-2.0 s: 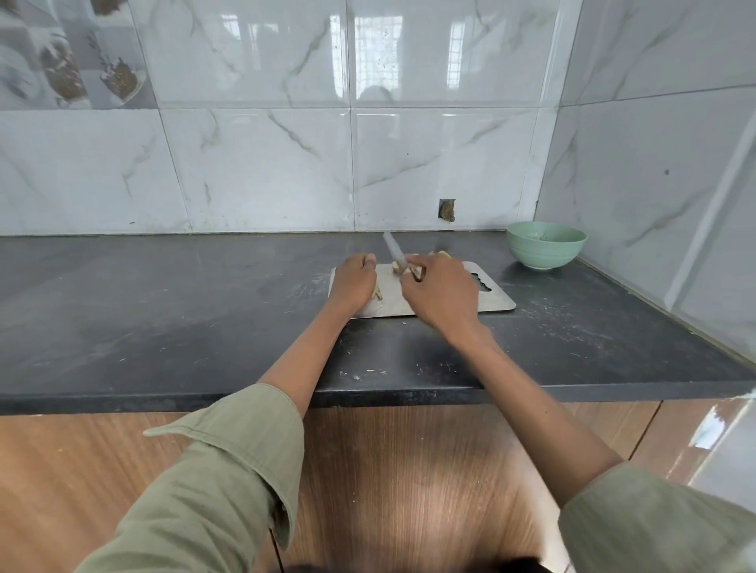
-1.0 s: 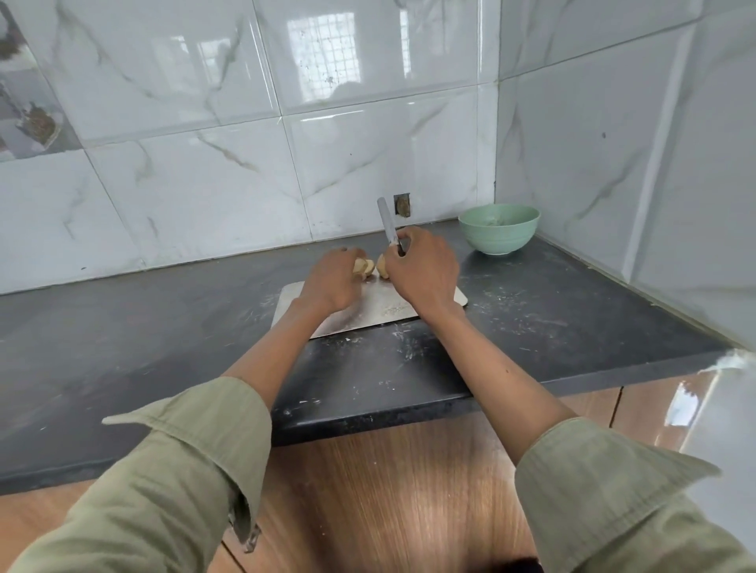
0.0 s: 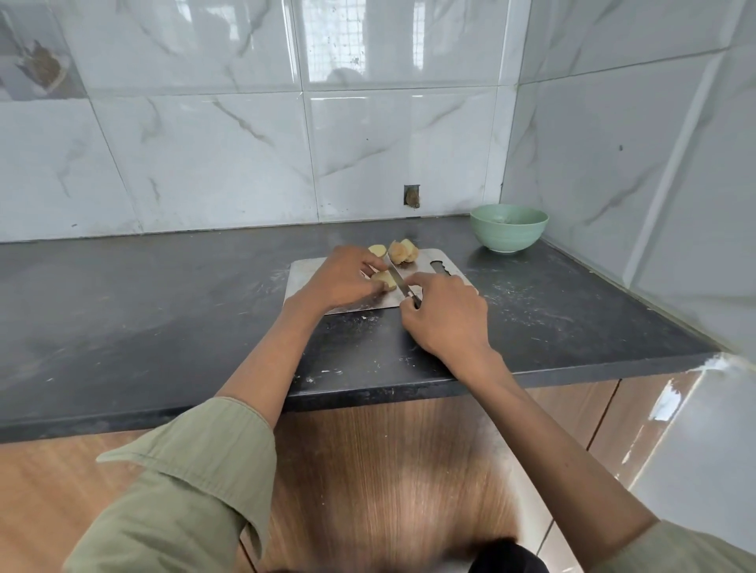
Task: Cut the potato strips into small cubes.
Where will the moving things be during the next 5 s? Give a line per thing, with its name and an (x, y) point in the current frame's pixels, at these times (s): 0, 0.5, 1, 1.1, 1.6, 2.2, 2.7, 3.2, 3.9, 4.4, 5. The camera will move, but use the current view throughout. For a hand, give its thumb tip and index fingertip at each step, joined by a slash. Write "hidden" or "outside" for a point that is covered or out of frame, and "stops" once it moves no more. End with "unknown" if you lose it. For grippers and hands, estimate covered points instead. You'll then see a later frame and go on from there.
small knife with black handle: (400, 281) (397, 283) (401, 286) (400, 284) (396, 286) (393, 283) (391, 285) (391, 283) (387, 280) stops
left hand: (384, 285)/(386, 271) (387, 288)/(384, 275) (386, 289)/(385, 276) (385, 290)/(384, 276) (389, 290)/(393, 280) (387, 288)/(382, 274) (385, 289)/(379, 277) (382, 289)/(381, 278) (377, 291)/(376, 278) (380, 291)/(379, 278) (378, 290)/(371, 277)
right hand: (412, 295)/(407, 277) (408, 297)/(408, 291) (410, 299)/(403, 291) (409, 296)/(402, 283) (407, 299)/(404, 304) (403, 295)/(398, 292) (399, 296)/(400, 290) (396, 295)/(393, 294) (397, 292)/(394, 289) (396, 293)/(396, 296) (395, 292)/(391, 290)

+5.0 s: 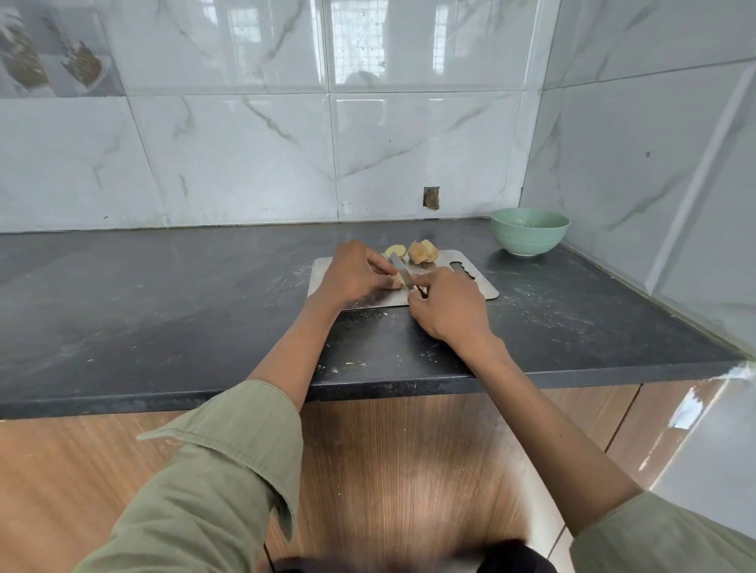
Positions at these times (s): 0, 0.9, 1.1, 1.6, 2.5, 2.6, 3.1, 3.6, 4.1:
small knife with black handle: (406, 276) (407, 282) (404, 278) (401, 279) (404, 278) (403, 277) (422, 282) (399, 276) (428, 265)
left hand: (398, 288)/(392, 275) (399, 288)/(394, 276) (395, 288)/(392, 273) (391, 292)/(390, 274) (392, 289)/(389, 270) (393, 288)/(389, 264) (394, 288)/(395, 271) (392, 289)/(388, 257) (393, 289)/(399, 253)
right hand: (417, 290)/(412, 288) (409, 288)/(403, 286) (411, 285)/(404, 284) (410, 288)/(406, 291) (400, 274)/(398, 273) (398, 265)/(399, 272) (430, 286)/(428, 291) (398, 265)/(393, 277) (437, 271)/(438, 282)

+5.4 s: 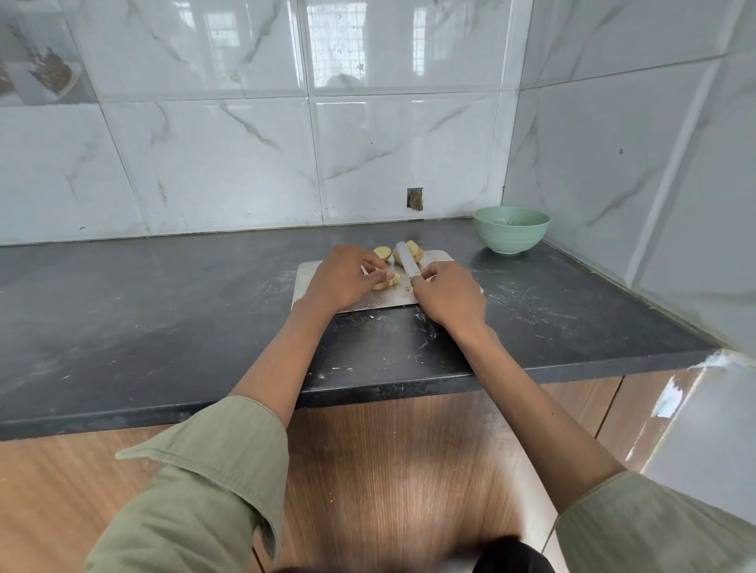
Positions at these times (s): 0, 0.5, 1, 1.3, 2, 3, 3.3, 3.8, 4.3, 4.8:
small knife with black handle: (412, 268) (399, 277) (403, 272) (401, 275) (398, 283) (401, 282) (396, 277) (396, 285) (399, 284) (392, 287)
left hand: (392, 275)/(385, 271) (381, 289)/(383, 274) (390, 288)/(389, 273) stops
right hand: (419, 279)/(416, 285) (405, 283)/(405, 279) (398, 282)/(409, 271) (402, 288)/(403, 272) (400, 295)/(413, 295) (402, 292)/(400, 280) (401, 292)/(397, 283) (396, 297)/(409, 300) (400, 295)/(402, 294) (392, 294)/(404, 290)

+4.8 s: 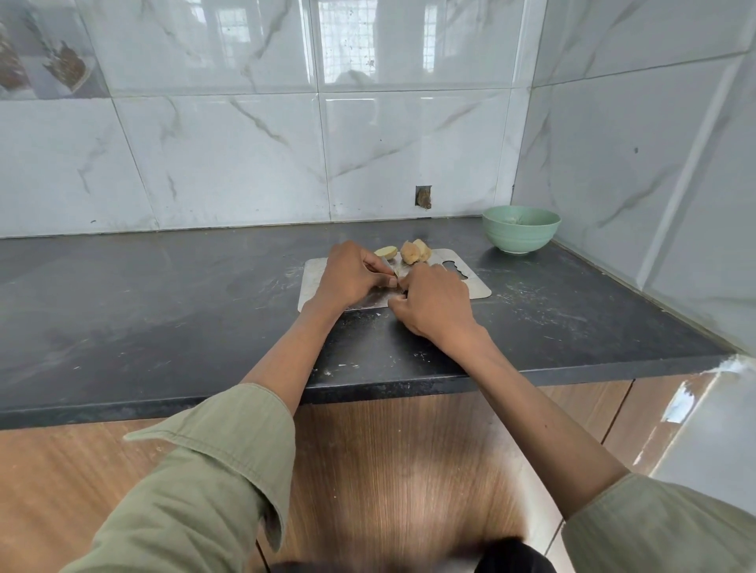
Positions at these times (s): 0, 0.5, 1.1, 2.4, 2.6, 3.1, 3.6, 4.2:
left hand: (395, 286)/(390, 275) (389, 284)/(388, 273) (387, 287)/(387, 277) (387, 290)/(387, 280) (386, 289)/(386, 280) (384, 288)/(382, 279) stops
right hand: (400, 292)/(412, 288) (403, 289)/(404, 291) (402, 292)/(401, 292) (396, 289)/(399, 291) (399, 291)/(403, 296) (398, 291)/(403, 297) (395, 291)/(405, 299) (398, 289)/(398, 297)

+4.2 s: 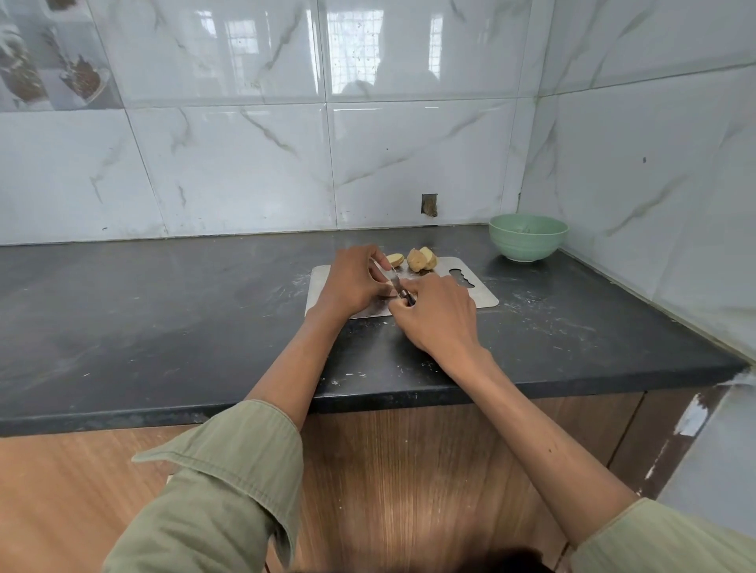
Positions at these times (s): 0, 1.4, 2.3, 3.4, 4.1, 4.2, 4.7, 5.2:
left hand: (386, 295)/(385, 274) (384, 282)/(388, 283) (382, 289)/(385, 288) (380, 295)/(385, 291) (373, 292)/(383, 287) (373, 292)/(385, 287) (375, 295)/(380, 280) (371, 292)/(380, 278)

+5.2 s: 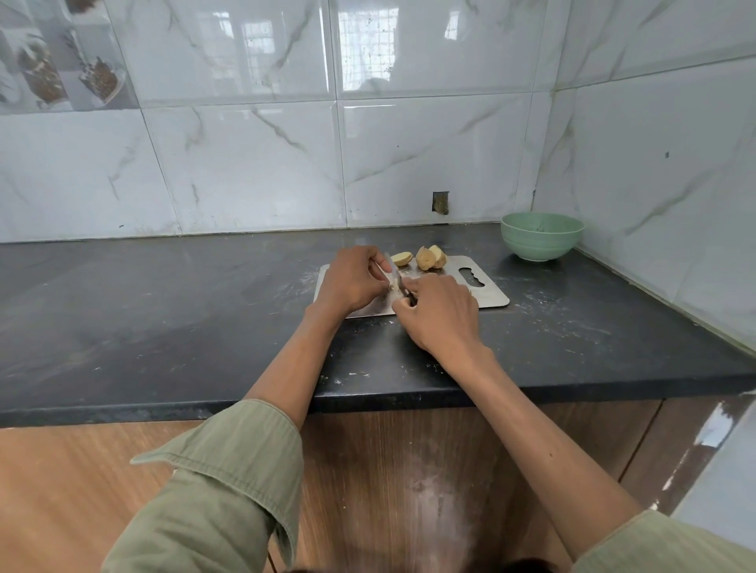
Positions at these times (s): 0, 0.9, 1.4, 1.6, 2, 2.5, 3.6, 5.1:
small knife with black handle: (402, 286) (397, 288) (404, 273) (416, 261) (425, 261) (443, 259) (459, 295) (382, 279)
bunch of potato strips: (397, 287) (401, 286) (412, 287) (412, 287) (412, 287) (412, 287) (412, 287) (367, 291)
left hand: (378, 290)/(387, 276) (385, 288)/(392, 277) (382, 279)/(390, 251) (388, 273)/(395, 239) (414, 271)/(416, 248) (402, 271)/(402, 276) (342, 225)/(367, 247) (352, 238)/(367, 263)
right hand: (407, 296)/(408, 304) (404, 300)/(406, 303) (413, 287)/(408, 272) (434, 266)/(426, 257) (451, 261)/(436, 256) (479, 264)/(460, 251) (477, 303)/(474, 292) (388, 293)/(388, 288)

